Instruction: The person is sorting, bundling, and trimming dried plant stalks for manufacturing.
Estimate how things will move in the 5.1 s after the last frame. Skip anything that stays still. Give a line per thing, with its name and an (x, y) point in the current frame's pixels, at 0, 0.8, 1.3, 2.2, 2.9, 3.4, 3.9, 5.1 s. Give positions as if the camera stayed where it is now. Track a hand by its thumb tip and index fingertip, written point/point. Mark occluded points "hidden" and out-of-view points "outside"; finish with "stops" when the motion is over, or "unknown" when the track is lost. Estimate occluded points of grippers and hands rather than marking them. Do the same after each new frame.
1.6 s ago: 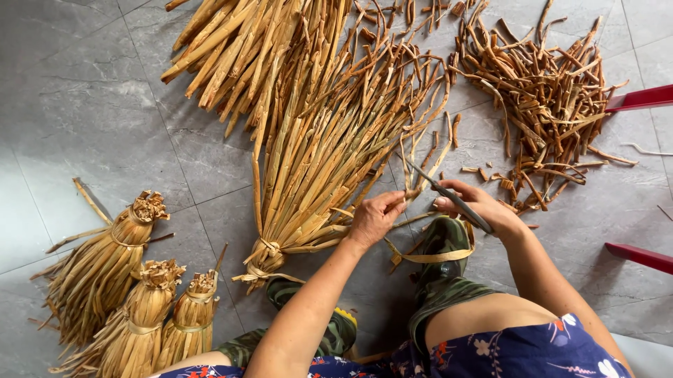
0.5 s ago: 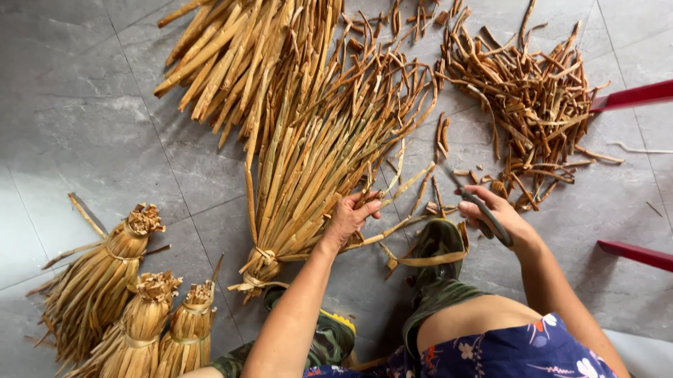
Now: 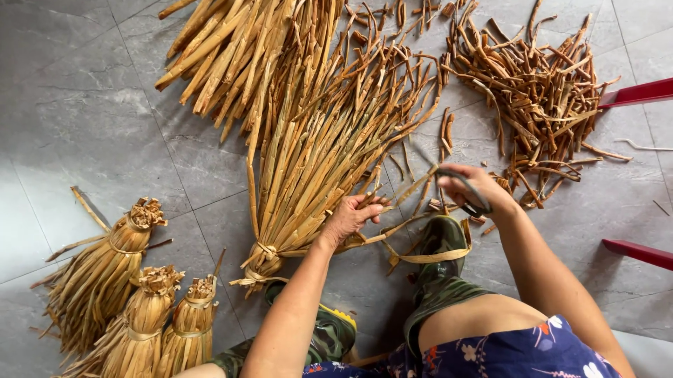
dark metal scissors: (450, 178) (456, 210) (472, 210) (427, 196) (483, 196) (423, 195) (424, 197) (437, 197)
left hand: (383, 209)/(387, 204) (391, 217)/(392, 210) (378, 196)/(379, 196) (381, 181)/(370, 165) (370, 168)/(371, 161) (349, 161)/(356, 163) (350, 168)/(350, 167) (350, 166)/(353, 168)
right hand: (442, 184)/(437, 180) (453, 219)/(448, 207) (469, 217)/(459, 208) (421, 200)/(424, 185) (476, 200)/(476, 188) (414, 207)/(415, 183) (412, 208)/(417, 183) (435, 205)/(428, 187)

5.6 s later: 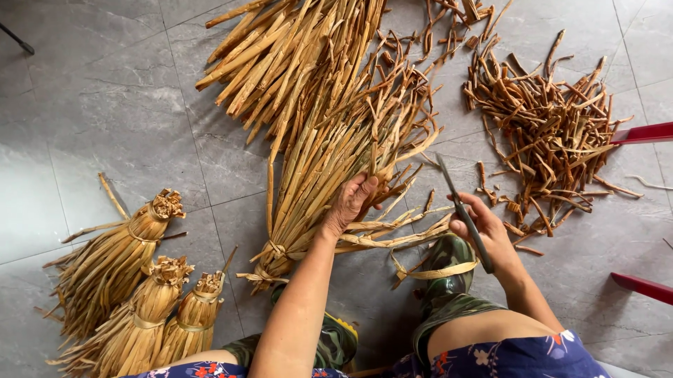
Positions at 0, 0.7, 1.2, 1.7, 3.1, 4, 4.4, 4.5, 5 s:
dark metal scissors: (462, 210) (476, 190) (443, 200) (482, 213) (482, 202) (484, 200) (452, 183) (453, 179) (451, 163)
left hand: (375, 180)/(384, 180) (386, 187)/(393, 183) (399, 198)/(400, 187) (374, 183)/(377, 188) (363, 183)/(368, 188) (412, 216)/(409, 206) (415, 229)/(416, 208) (414, 227)/(413, 208) (378, 209)/(371, 218)
right hand: (452, 221)/(452, 197) (460, 202)/(462, 181) (431, 216)/(438, 187) (482, 210)/(470, 204) (476, 205)/(468, 202) (477, 200)/(478, 187) (442, 194)/(441, 176) (440, 193)/(439, 181) (451, 176)/(450, 161)

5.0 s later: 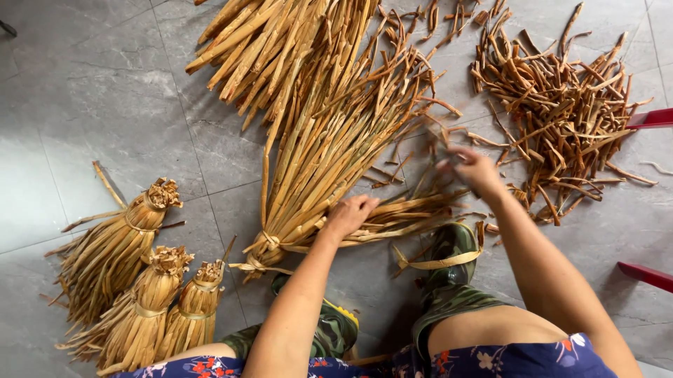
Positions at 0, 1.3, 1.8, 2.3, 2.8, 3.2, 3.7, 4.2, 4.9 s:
dark metal scissors: (450, 155) (444, 221) (412, 207) (440, 210) (435, 199) (440, 193) (441, 195) (431, 192) (418, 201)
left hand: (375, 203)/(369, 212) (352, 170)/(360, 174) (360, 178)/(360, 176) (355, 176)/(358, 176) (352, 178)/(354, 180) (355, 185)/(357, 183) (355, 182)/(361, 175) (356, 182)/(359, 180) (359, 183)/(360, 174)
right hand: (450, 169)/(449, 153) (434, 231)/(436, 207) (402, 220)/(409, 195) (436, 213)/(430, 204) (428, 208)/(423, 200) (435, 197)/(427, 185) (432, 206)/(431, 192) (417, 212)/(430, 181) (409, 216)/(417, 187)

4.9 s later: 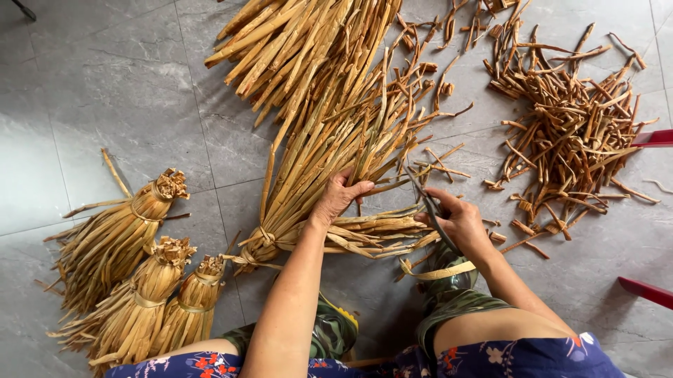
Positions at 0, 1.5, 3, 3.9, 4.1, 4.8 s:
dark metal scissors: (429, 204) (470, 182) (454, 178) (490, 188) (466, 212) (449, 199)
left hand: (372, 183)/(373, 174) (380, 182)/(388, 183) (389, 193)/(394, 201) (380, 188)/(380, 185) (381, 172)/(382, 176) (383, 178)/(384, 179)
right hand: (420, 218)/(429, 191) (456, 192)/(456, 175) (460, 186)/(454, 173) (472, 192)/(476, 183) (458, 217)/(459, 199) (437, 204)/(439, 185)

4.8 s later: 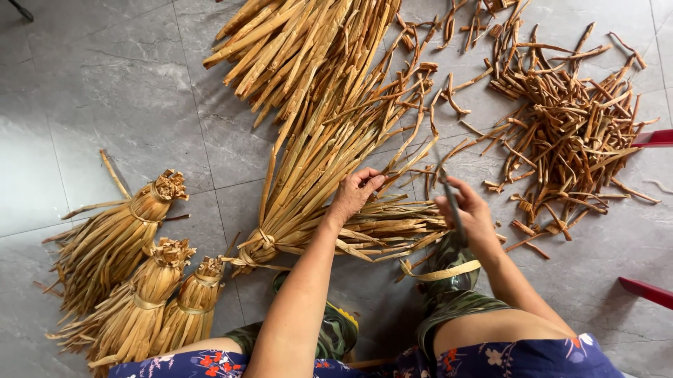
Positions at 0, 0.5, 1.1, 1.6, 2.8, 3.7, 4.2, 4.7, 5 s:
dark metal scissors: (450, 197) (456, 181) (448, 175) (449, 182) (441, 216) (406, 201) (394, 197) (401, 201) (399, 201)
left hand: (383, 177)/(384, 178) (383, 182)/(384, 185) (392, 193)/(393, 187) (395, 213)/(393, 209) (366, 176)/(367, 171) (352, 165)/(356, 163) (353, 167)/(359, 166) (348, 165)/(359, 167) (352, 168)/(359, 175)
right hand: (437, 203)/(439, 183) (449, 179)/(443, 176) (438, 180)/(438, 173) (443, 182)/(446, 170) (438, 232)/(438, 212) (397, 222)/(406, 190) (388, 216)/(397, 187) (395, 211)/(398, 189) (390, 212)/(391, 189)

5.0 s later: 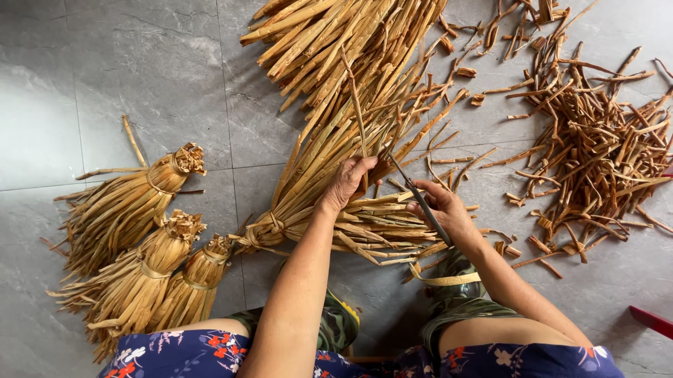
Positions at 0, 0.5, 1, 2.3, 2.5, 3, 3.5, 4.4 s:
dark metal scissors: (419, 197) (422, 196) (428, 184) (467, 161) (502, 183) (448, 197) (469, 206) (456, 199)
left hand: (375, 159)/(379, 168) (373, 157)/(382, 162) (379, 165)/(384, 169) (387, 172)/(389, 174) (383, 168)/(387, 170) (396, 175)/(393, 167) (393, 173)/(397, 169) (398, 182)/(399, 181)
right hand: (409, 207)/(410, 185) (413, 208)/(414, 185) (416, 206)/(427, 178) (451, 175)/(460, 153) (480, 185)/(487, 167) (436, 204)/(441, 186) (468, 211)/(457, 198) (453, 208)/(446, 191)

